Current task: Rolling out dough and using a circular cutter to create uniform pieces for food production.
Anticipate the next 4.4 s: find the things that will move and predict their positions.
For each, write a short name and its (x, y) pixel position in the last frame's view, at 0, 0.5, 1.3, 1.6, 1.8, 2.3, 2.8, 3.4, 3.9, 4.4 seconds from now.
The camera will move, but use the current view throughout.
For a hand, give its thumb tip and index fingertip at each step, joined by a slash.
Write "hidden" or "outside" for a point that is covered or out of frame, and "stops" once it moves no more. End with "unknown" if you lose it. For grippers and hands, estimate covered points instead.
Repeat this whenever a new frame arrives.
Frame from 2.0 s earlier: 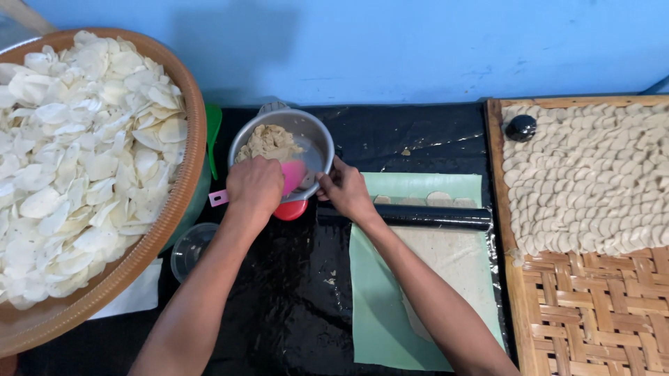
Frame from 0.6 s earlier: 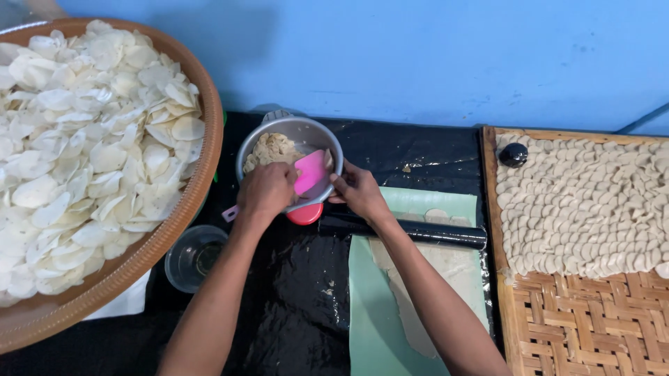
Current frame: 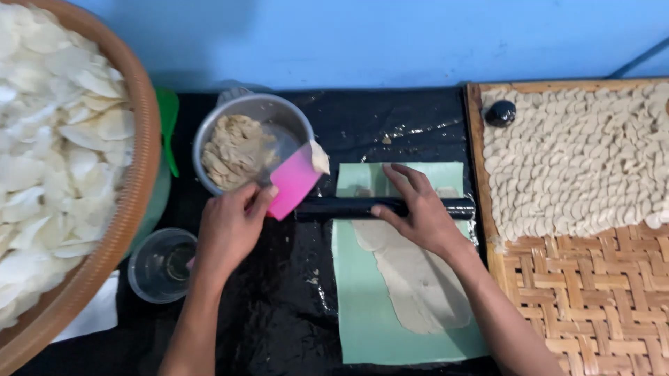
pink spatula: (266, 207) (308, 279) (295, 260) (289, 260) (289, 260) (289, 260) (289, 260) (268, 245) (267, 257) (267, 257)
black rolling pin: (385, 208) (383, 191) (384, 196) (384, 194) (383, 193) (397, 183) (397, 218) (395, 221) (388, 220) (387, 191)
light green mat: (406, 263) (406, 263) (406, 263) (406, 263) (411, 265) (412, 226) (412, 232) stops
flat dough sheet: (416, 266) (416, 266) (416, 266) (416, 266) (420, 261) (424, 230) (419, 234) stops
small dough lump: (320, 159) (361, 249) (375, 224) stops
left hand: (275, 187)/(258, 204) (321, 271)/(306, 274) (296, 260)/(283, 249) (381, 359)/(367, 317) outside/(384, 349) (397, 320)/(373, 301) (353, 238)/(342, 222) (328, 241)/(326, 231) (364, 224)/(357, 194) (367, 193)/(356, 170)
right hand: (378, 205)/(390, 165) (389, 172)/(404, 136) (391, 211)/(396, 177) (404, 214)/(395, 172) (404, 215)/(394, 172) (417, 201)/(411, 163) (420, 238)/(413, 201) (418, 240)/(412, 203) (400, 216)/(404, 177) (408, 142)/(427, 119)

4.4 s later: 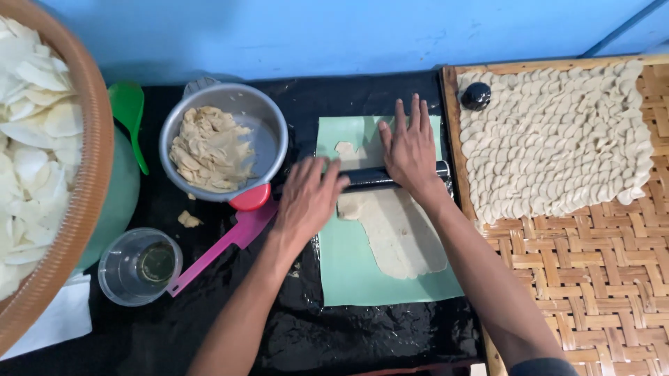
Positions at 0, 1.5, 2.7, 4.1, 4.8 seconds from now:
light green mat: (385, 211) (385, 211) (385, 211) (380, 191) (378, 176)
flat dough sheet: (395, 212) (395, 212) (395, 212) (390, 190) (383, 172)
left hand: (343, 178)/(332, 156) (347, 167)/(321, 132) (341, 201)/(319, 169) (323, 208)/(320, 177) (340, 190)/(324, 159)
right hand: (383, 126)/(400, 102) (388, 164)/(409, 129) (395, 190)/(412, 152) (384, 280)/(357, 264) (370, 146)/(377, 114)

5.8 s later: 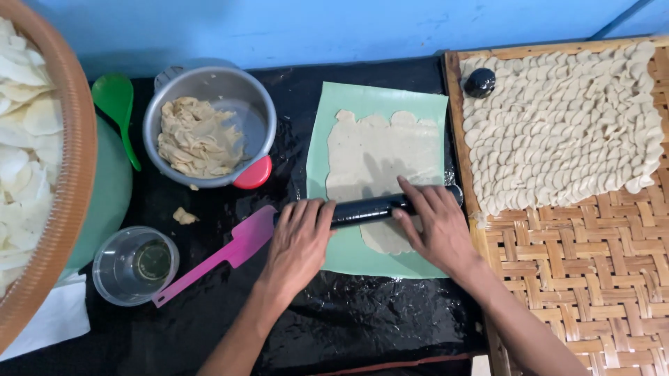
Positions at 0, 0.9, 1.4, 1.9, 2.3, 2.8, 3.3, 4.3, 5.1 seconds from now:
black rolling pin: (368, 210) (371, 178) (370, 192) (374, 191) (376, 216) (378, 243) (376, 196) (378, 246) (383, 161)
left hand: (332, 231)/(331, 199) (336, 168)/(318, 135) (341, 187)/(317, 157) (336, 179)/(314, 147) (344, 237)/(325, 200) (351, 276)/(340, 249) (339, 163)/(316, 133) (334, 260)/(341, 235) (355, 125)/(335, 87)
right hand: (397, 216)/(404, 178) (389, 148)/(403, 113) (388, 170)/(407, 130) (389, 165)/(403, 127) (402, 219)/(416, 180) (412, 261)/(423, 226) (401, 157)/(415, 124) (419, 255)/(429, 221) (420, 109)/(434, 87)

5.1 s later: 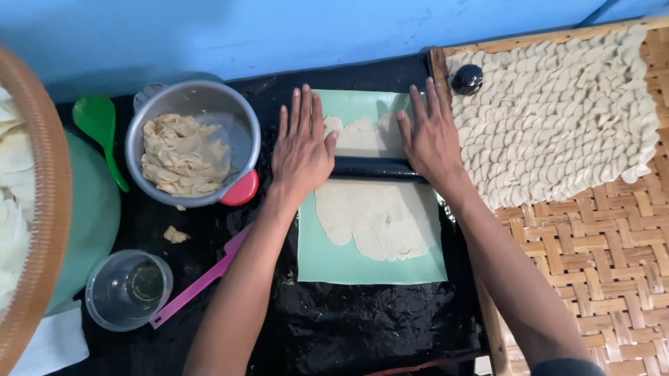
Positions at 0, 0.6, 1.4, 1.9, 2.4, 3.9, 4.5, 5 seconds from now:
black rolling pin: (368, 168) (364, 242) (308, 149) (293, 125) (295, 122) stops
light green mat: (370, 188) (370, 188) (395, 221) (383, 233) stops
flat dough sheet: (376, 190) (376, 190) (397, 224) (378, 230) stops
small black round cutter: (467, 79) (467, 79) (467, 79) (467, 79) (470, 68) (338, 177) (361, 179) (359, 178)
left hand: (336, 133)/(313, 95) (329, 267)/(319, 241) (312, 188)/(286, 175) (314, 152)/(313, 123) (310, 149)/(316, 140) (317, 146)/(320, 142) stops
right hand: (403, 114)/(416, 89) (400, 276)/(411, 233) (462, 312)/(459, 294) (462, 139)/(471, 116) (457, 89)/(473, 59) (328, 191)/(344, 174) (349, 188)/(368, 173) (351, 184)/(371, 166)

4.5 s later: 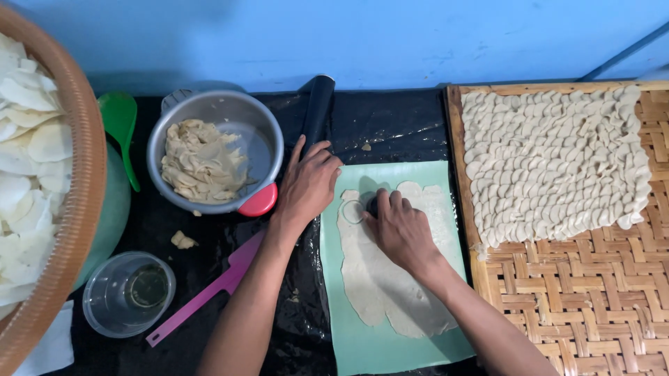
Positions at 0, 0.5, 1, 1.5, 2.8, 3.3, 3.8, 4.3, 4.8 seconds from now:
small black round cutter: (374, 206) (372, 204) (403, 202) (399, 203) (425, 202) (449, 211) (341, 228) (340, 226) (369, 229)
right hand: (362, 214)/(382, 200) (363, 210)/(384, 194) (395, 213)/(413, 194) (385, 212)/(404, 199) (413, 200)/(435, 198) (437, 214)/(459, 200) (335, 241)/(352, 220) (333, 235)/(353, 215) (363, 240)/(381, 217)

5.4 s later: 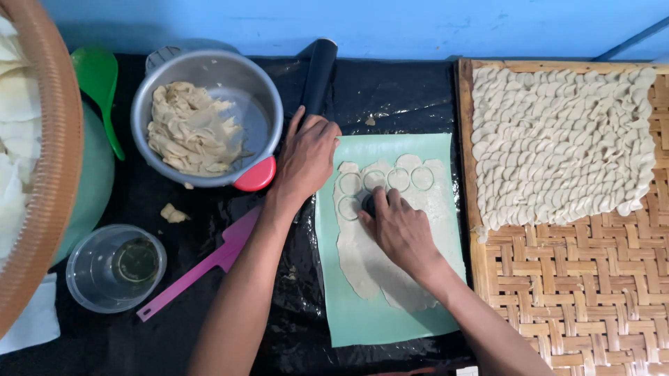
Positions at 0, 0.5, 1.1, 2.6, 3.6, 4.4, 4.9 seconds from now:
light green mat: (390, 238) (390, 238) (390, 238) (390, 238) (390, 238) (396, 238) (394, 219)
flat dough sheet: (391, 236) (391, 236) (391, 236) (391, 236) (391, 236) (402, 236) (399, 215)
small black round cutter: (371, 204) (401, 194) (396, 199) (428, 199) (444, 187) (451, 141) (447, 130)
left hand: (335, 142)/(335, 141) (336, 143)/(334, 141) (336, 145)/(335, 143) (338, 145)/(337, 144) (338, 145)/(339, 142) (332, 152)/(338, 135) (329, 152)/(335, 112)
right hand: (358, 216)/(378, 201) (388, 200)/(408, 190) (387, 204)/(412, 203) (418, 205)/(438, 202) (433, 190)/(457, 188) (443, 134)/(451, 139) (435, 133)/(455, 117)

